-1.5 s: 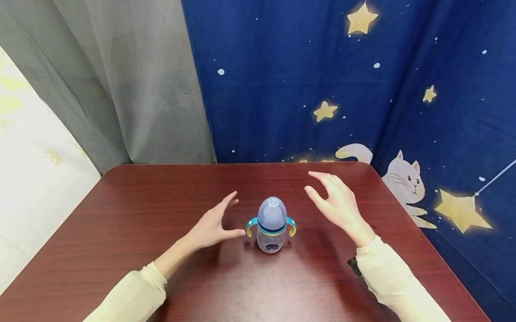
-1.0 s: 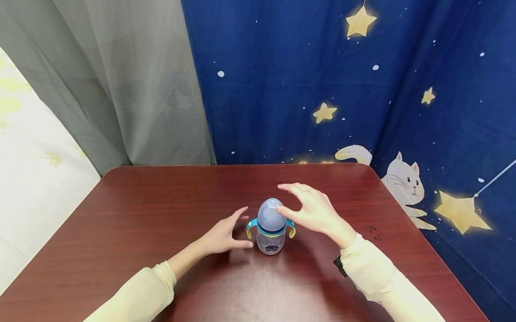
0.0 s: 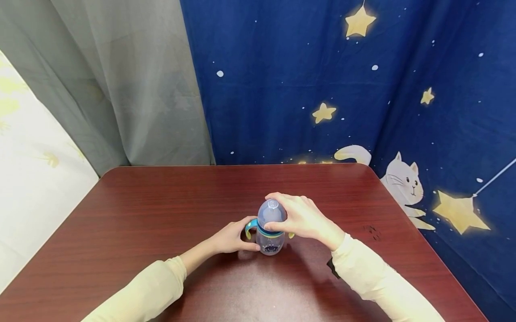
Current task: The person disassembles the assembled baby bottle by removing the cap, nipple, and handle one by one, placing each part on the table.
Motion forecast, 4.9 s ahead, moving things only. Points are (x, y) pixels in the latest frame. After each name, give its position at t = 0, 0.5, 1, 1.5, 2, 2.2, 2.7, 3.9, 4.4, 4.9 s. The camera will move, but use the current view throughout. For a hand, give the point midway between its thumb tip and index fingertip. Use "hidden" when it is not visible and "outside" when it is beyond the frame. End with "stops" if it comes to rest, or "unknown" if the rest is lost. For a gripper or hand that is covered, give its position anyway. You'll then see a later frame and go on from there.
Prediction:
clear baby bottle body with turquoise handles: (271, 242) (269, 244) (263, 234) (257, 237) (254, 237) (254, 237) (254, 240) (236, 233) (235, 230) (234, 227)
translucent dome cap: (272, 214) (276, 213) (282, 203) (282, 206) (286, 219) (287, 222) (290, 229) (317, 208) (322, 203) (332, 195)
blue collar with nipple and straw: (272, 226) (274, 224) (276, 214) (274, 216) (277, 224) (278, 226) (278, 231) (263, 223) (262, 218) (260, 215)
left hand: (256, 234) (260, 236) (256, 228) (256, 235) (254, 237) (254, 238) (254, 241) (235, 234) (235, 230) (235, 228)
right hand: (260, 214) (267, 211) (275, 201) (277, 205) (276, 220) (275, 226) (277, 231) (306, 212) (310, 205) (319, 198)

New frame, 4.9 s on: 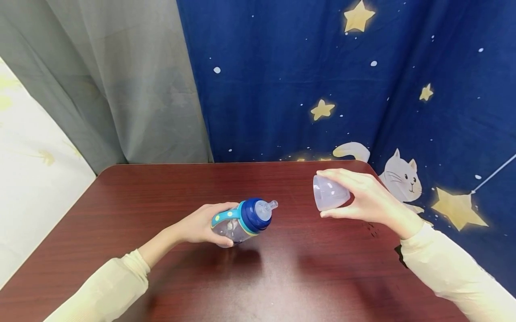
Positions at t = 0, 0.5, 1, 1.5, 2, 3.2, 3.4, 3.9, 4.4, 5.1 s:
translucent dome cap: (330, 193) (338, 186) (349, 180) (355, 180) (357, 180) (352, 192) (351, 192) (349, 197) (348, 201) (345, 208)
right hand: (317, 196) (324, 190) (336, 183) (343, 182) (345, 182) (343, 195) (342, 195) (340, 199) (339, 203) (337, 210)

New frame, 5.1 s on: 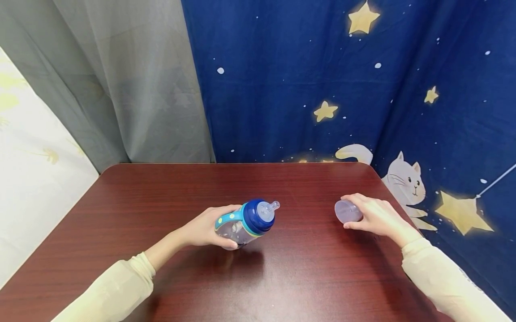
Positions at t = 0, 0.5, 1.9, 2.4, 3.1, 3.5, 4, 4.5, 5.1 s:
clear baby bottle body with turquoise handles: (235, 226) (236, 226) (236, 228) (236, 228) (237, 229) (238, 231) (241, 231) (243, 235) (243, 242)
translucent dome cap: (348, 211) (347, 215) (347, 222) stops
blue collar with nipple and straw: (260, 215) (261, 215) (262, 217) (262, 217) (263, 219) (265, 220) (267, 221) (269, 225) (270, 233)
left hand: (237, 229) (239, 229) (237, 231) (238, 231) (239, 233) (241, 234) (243, 234) (245, 238) (245, 245)
right hand: (340, 213) (339, 216) (339, 224) (338, 217) (318, 184) (286, 190) (262, 213) (259, 228) (263, 238)

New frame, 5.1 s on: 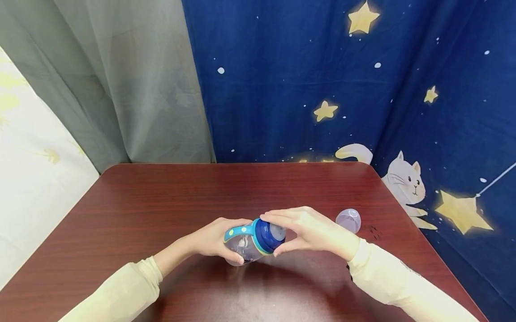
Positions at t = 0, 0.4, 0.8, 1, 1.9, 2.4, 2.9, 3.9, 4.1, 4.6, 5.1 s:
right hand: (264, 239) (264, 237) (265, 229) stops

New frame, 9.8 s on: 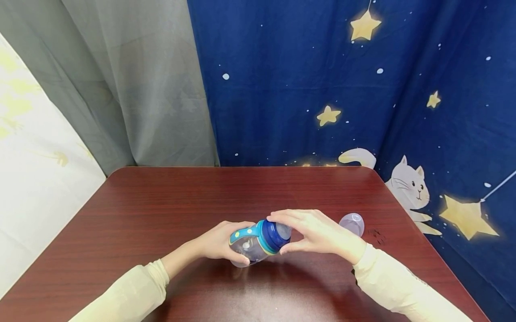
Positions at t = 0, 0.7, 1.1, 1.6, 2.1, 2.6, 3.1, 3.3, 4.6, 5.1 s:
blue collar with nipple and straw: (277, 233) (277, 235) (278, 234) (280, 230) (284, 221) (287, 209) (292, 199) (294, 194) (311, 166) (318, 165)
right hand: (270, 238) (271, 239) (272, 240) (275, 236) (278, 227) (280, 216) (286, 206) (287, 200) (304, 171) (311, 169)

